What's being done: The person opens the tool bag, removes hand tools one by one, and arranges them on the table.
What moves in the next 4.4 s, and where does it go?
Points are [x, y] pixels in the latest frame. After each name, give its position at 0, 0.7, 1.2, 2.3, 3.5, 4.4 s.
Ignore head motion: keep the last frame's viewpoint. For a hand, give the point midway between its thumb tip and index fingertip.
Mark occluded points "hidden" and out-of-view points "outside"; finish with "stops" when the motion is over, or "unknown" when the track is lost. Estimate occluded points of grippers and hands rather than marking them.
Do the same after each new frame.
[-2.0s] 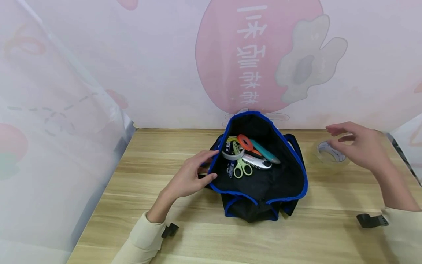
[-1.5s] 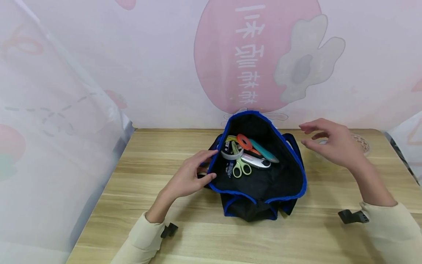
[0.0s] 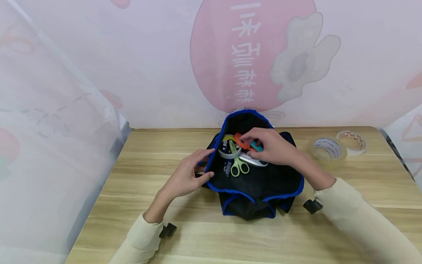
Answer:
white tape roll with yellow core: [229, 147] [229, 147] [229, 147] [235, 150] [287, 132] [349, 143]
right hand: [236, 146] [224, 154] [222, 156] [230, 156] [282, 142] [344, 152]

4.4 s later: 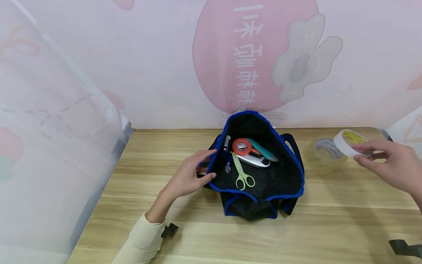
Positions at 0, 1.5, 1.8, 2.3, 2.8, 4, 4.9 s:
white tape roll with yellow core: [351, 144] [358, 163] stops
right hand: [345, 153] [350, 170] [348, 169] [346, 165] [331, 156] [280, 143] [243, 148]

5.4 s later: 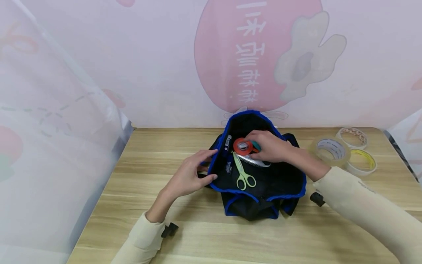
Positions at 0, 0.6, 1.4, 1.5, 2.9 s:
red tape roll: [243, 146] [243, 146] [244, 151] [243, 151] [296, 146]
right hand: [237, 149] [235, 151] [234, 157] [234, 157] [285, 155]

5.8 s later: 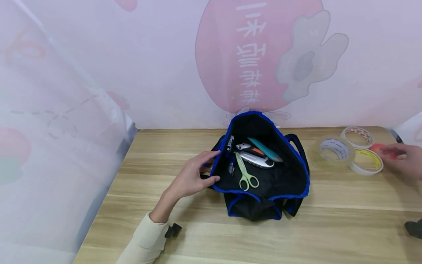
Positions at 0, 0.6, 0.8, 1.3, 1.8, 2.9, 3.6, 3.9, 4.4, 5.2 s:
light green scissors: [246, 175] [246, 175] [246, 175] [246, 175] [246, 175] [246, 175] [246, 175] [246, 175] [245, 175] [246, 166]
right hand: [371, 151] [352, 143] [342, 140] [321, 137] [298, 138] [247, 149] [233, 163] [231, 167] [231, 172] [236, 166]

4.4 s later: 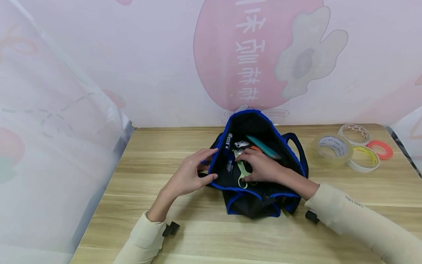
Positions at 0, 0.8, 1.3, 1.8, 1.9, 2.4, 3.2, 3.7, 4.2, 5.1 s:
light green scissors: [244, 173] [245, 164] [254, 154] [274, 146] [279, 145] [307, 148] [327, 174] [323, 184] [322, 183] [323, 189]
right hand: [230, 170] [235, 164] [244, 155] [263, 146] [268, 146] [296, 148] [313, 173] [309, 182] [309, 182] [307, 164]

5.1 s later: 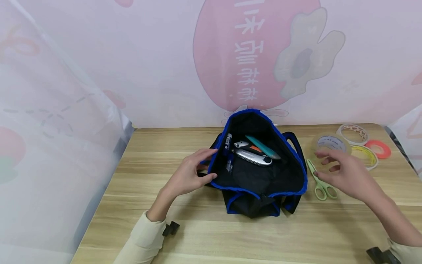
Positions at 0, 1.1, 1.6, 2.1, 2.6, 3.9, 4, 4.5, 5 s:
blue and white glue stick: [230, 164] [230, 164] [230, 164] [230, 164] [230, 164] [236, 167] [237, 168] [244, 165] [266, 150]
right hand: [306, 163] [265, 151] [249, 150] [237, 152] [226, 156] [226, 167] [228, 168] [239, 164] [260, 152]

